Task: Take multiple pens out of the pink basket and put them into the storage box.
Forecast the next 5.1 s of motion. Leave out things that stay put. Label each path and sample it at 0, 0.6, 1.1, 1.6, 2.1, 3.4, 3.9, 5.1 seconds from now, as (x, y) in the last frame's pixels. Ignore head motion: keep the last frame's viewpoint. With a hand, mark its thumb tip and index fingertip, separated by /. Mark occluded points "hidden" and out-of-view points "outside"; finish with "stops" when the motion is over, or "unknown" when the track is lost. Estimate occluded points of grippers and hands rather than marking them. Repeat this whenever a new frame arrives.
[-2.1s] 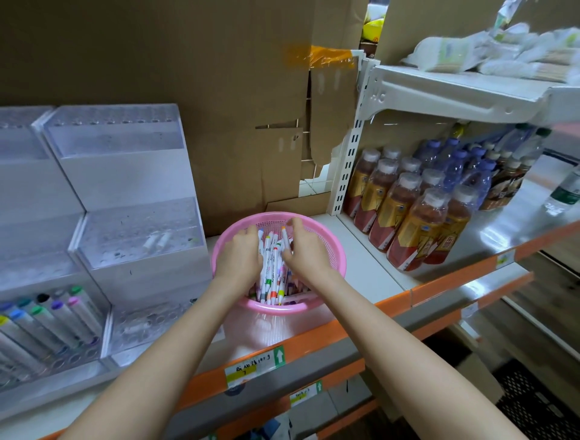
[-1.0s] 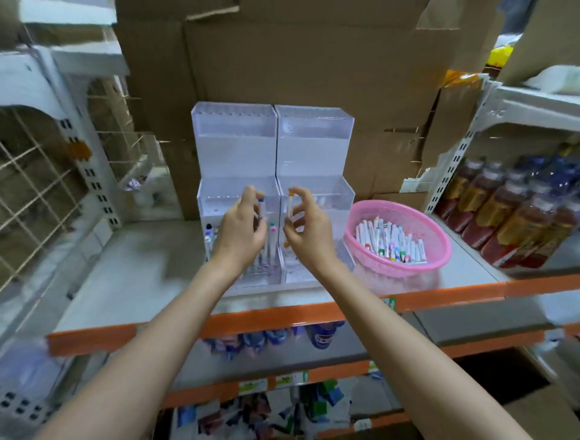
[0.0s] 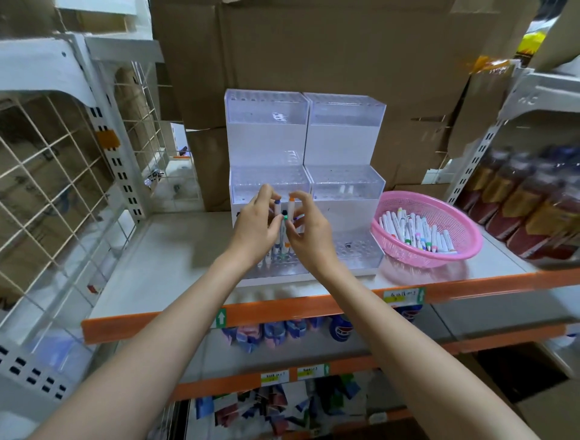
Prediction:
white marker with blue cap: (275, 216) (276, 224) (276, 238) hidden hidden hidden hidden hidden
white marker with orange cap: (290, 216) (288, 225) (289, 227) (290, 227) (285, 233) (286, 241) hidden (282, 242)
left hand: (279, 213)/(275, 202) (279, 218)/(275, 211) (280, 225)/(278, 218) (276, 233)/(275, 228) (262, 248)/(272, 225) (257, 256)/(269, 223) (315, 240)/(307, 218) (406, 226)/(395, 216)
right hand: (288, 222)/(288, 197) (287, 226)/(287, 202) (290, 227)/(289, 204) (293, 226)/(292, 203) (288, 229)/(285, 210) (285, 232)/(290, 222) (319, 227)/(329, 211) (437, 223)/(426, 219)

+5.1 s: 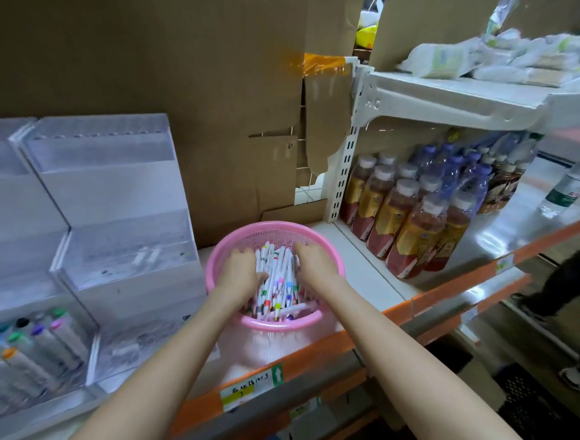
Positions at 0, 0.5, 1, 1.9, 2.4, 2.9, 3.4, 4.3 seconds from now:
white marker with rose cap: hidden hidden hidden (262, 251) (191, 262) (17, 317) (23, 331) (24, 351)
white marker with pale pink cap: hidden hidden hidden (284, 240) (218, 250) (68, 306) (56, 316) (51, 328)
left hand: (266, 272)/(255, 259) (246, 262)/(250, 267) (248, 264)/(252, 272) (269, 257)/(268, 232) (198, 264)/(188, 237) (22, 316)/outside (26, 330)/outside (24, 335)/(13, 337)
right hand: (303, 260)/(294, 254) (310, 268)/(304, 260) (310, 270)/(302, 266) (284, 248)/(279, 218) (213, 261)/(215, 224) (66, 319)/(50, 277) (51, 328)/(48, 286) (48, 336)/(34, 302)

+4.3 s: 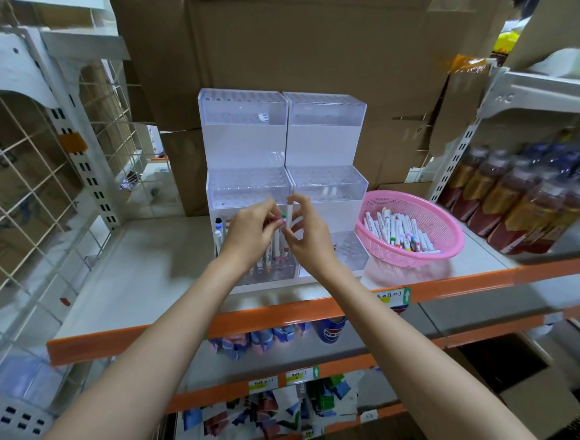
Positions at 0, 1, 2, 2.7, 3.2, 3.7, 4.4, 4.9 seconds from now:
white marker with rose cap: (271, 231) hidden hidden hidden (277, 245) stops
white marker with pale pink cap: (289, 220) (290, 226) (287, 240) stops
left hand: (279, 219)/(276, 218) (265, 240)/(275, 226) (258, 257)/(274, 226) (323, 238)/(322, 224) (408, 234)/(402, 225) (392, 223)/(380, 216) (381, 220)/(382, 220) (383, 215)/(383, 209)
right hand: (283, 226)/(287, 201) (288, 227)/(289, 207) (286, 235)/(292, 226) (330, 229)/(339, 215) (414, 223)/(418, 217) (409, 221)/(410, 217) (417, 231)/(416, 226) (420, 225)/(415, 211)

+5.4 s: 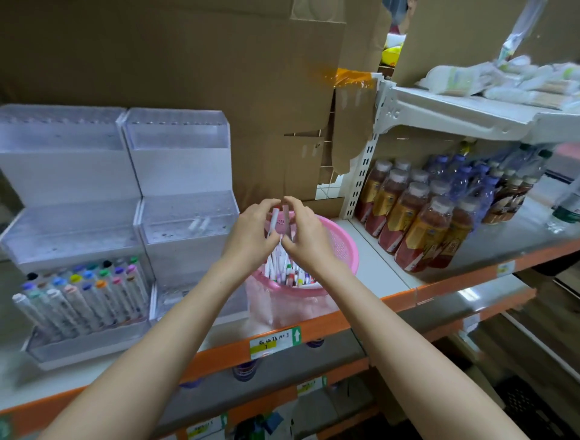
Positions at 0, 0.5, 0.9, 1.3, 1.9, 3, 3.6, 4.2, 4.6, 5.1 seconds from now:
white marker with red cap: (273, 223) (177, 231) (71, 255) (0, 287) outside (33, 321) (33, 331) (31, 335) stops
white marker with salmon cap: (286, 221) (196, 229) (88, 254) (28, 283) (22, 293) (21, 295) (18, 315) (31, 331) (28, 337) hidden
left hand: (277, 228)/(279, 200) (175, 242)/(179, 210) (65, 266)/(54, 236) outside outside (27, 332)/(22, 310) (17, 331)/(18, 310) outside/(7, 311) outside/(7, 309) (42, 331)/(48, 291)
right hand: (283, 234)/(284, 198) (200, 249)/(195, 210) (102, 273)/(90, 228) (50, 293)/(30, 250) (45, 302)/(28, 265) (40, 301)/(33, 264) (38, 311)/(24, 281) (47, 319)/(34, 300) (42, 316)/(41, 301) (79, 294)/(80, 278)

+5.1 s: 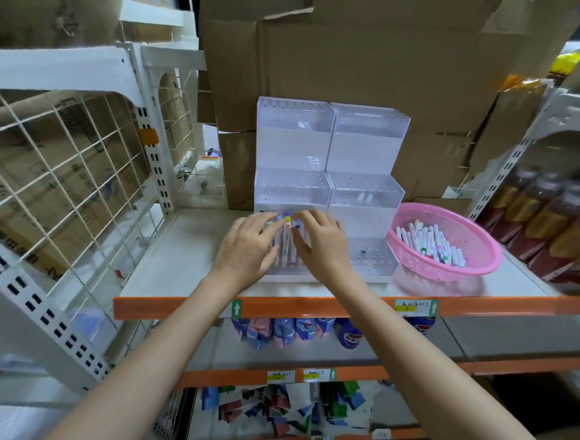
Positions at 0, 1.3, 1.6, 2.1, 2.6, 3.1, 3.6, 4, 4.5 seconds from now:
white marker with pale grey cap: hidden hidden hidden hidden (421, 224) (419, 207) (432, 197) (375, 192) (283, 203)
white marker with bright pink cap: hidden hidden hidden hidden (437, 235) (440, 221) (441, 200) (391, 199) (309, 205)
left hand: (271, 250)/(277, 224) (424, 234)/(417, 233) (422, 236)/(415, 230) (420, 241)/(413, 227) (417, 236)/(414, 236) (421, 219)/(420, 218) (429, 214)/(437, 185) (373, 211)/(378, 169) (288, 213)/(278, 184)
right hand: (296, 229)/(296, 219) (444, 234)/(440, 227) (438, 234)/(434, 236) (439, 239)/(439, 238) (439, 243)/(436, 235) (441, 232)/(446, 209) (435, 215)/(441, 199) (384, 215)/(392, 197) (302, 223)/(311, 204)

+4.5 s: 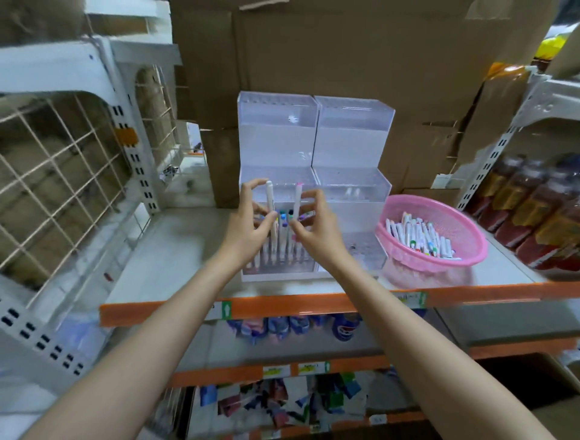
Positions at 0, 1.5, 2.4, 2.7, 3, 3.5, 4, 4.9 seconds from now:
white marker with pale grey cap: (271, 201) (267, 227) (266, 248) stops
white marker with bright pink cap: (297, 202) (282, 220) (280, 234) (277, 243) (276, 250) (276, 250) (277, 249) (279, 246)
left hand: (276, 212)/(265, 182) (273, 223)/(267, 213) (269, 238)/(262, 234) (264, 236)/(261, 231) (264, 238)/(260, 231) (260, 236)/(261, 227) (318, 230)/(321, 215) (419, 231)/(410, 228)
right hand: (291, 220)/(299, 202) (275, 223)/(283, 206) (278, 225)/(283, 215) (279, 233)/(282, 225) (279, 236)/(279, 233) (272, 236)/(280, 221) (343, 224)/(351, 214) (432, 229)/(431, 224)

